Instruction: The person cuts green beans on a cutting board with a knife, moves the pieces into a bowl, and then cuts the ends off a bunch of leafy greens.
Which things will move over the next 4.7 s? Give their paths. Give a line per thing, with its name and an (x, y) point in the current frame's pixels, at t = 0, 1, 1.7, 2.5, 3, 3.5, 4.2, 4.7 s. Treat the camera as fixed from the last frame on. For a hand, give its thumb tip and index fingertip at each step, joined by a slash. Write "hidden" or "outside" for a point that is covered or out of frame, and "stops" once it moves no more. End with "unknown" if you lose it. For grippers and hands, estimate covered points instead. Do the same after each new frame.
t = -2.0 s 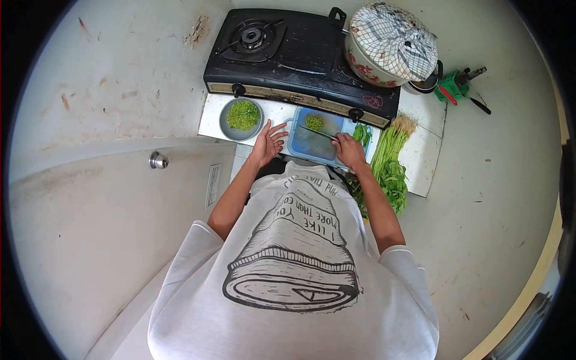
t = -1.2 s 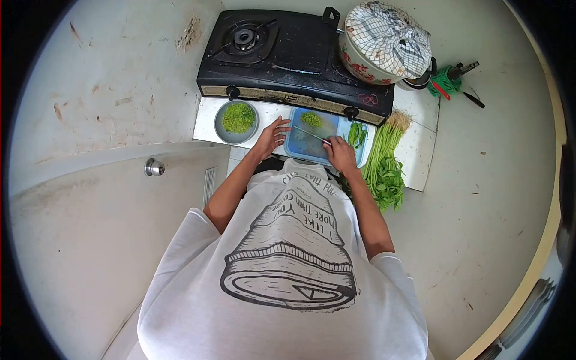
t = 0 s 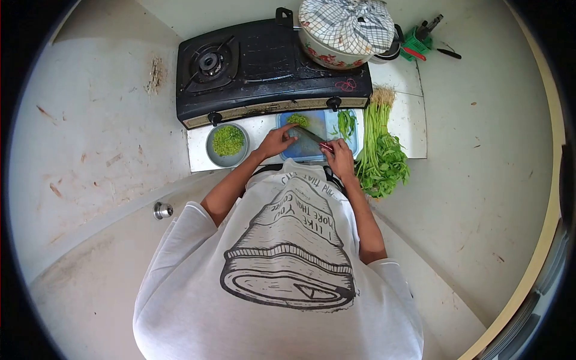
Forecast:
red-handled kitchen knife: (314, 139) (365, 185) (365, 183) (364, 182) (363, 181) (363, 181) (379, 135) (356, 125)
green bean: hidden hidden hidden hidden hidden (349, 118) (351, 140) (344, 154)
left hand: (296, 139)/(297, 125) (339, 133)/(346, 130) (344, 127)/(348, 125) (341, 132)/(346, 132) (343, 131)/(346, 131) (347, 115)/(348, 113) (349, 129)/(355, 129) (346, 154)/(349, 146)
right hand: (325, 150)/(329, 144) (361, 191)/(364, 193) stops

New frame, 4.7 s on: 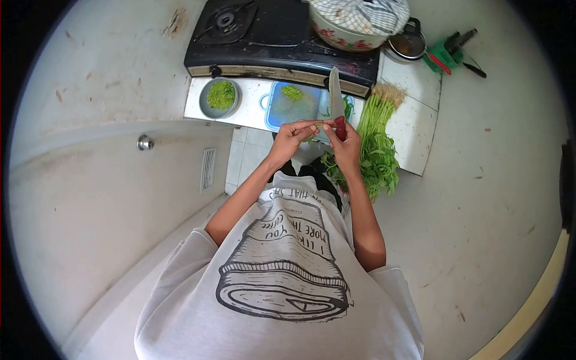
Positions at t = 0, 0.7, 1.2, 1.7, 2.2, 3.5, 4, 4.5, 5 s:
red-handled kitchen knife: (337, 103) (312, 89) (295, 90) (295, 113) (290, 119) (286, 117) stops
green bean: (315, 129) (291, 110) (279, 112) (269, 108) (277, 106) stops
left hand: (315, 129)/(322, 123) (291, 114)/(295, 103) (277, 113)/(279, 115) (271, 108)/(273, 106) stops
right hand: (325, 127)/(327, 124) (300, 112)/(305, 111) (284, 112)/(288, 109) (293, 126)/(299, 129) (291, 130)/(298, 132) (287, 131)/(296, 131) stops

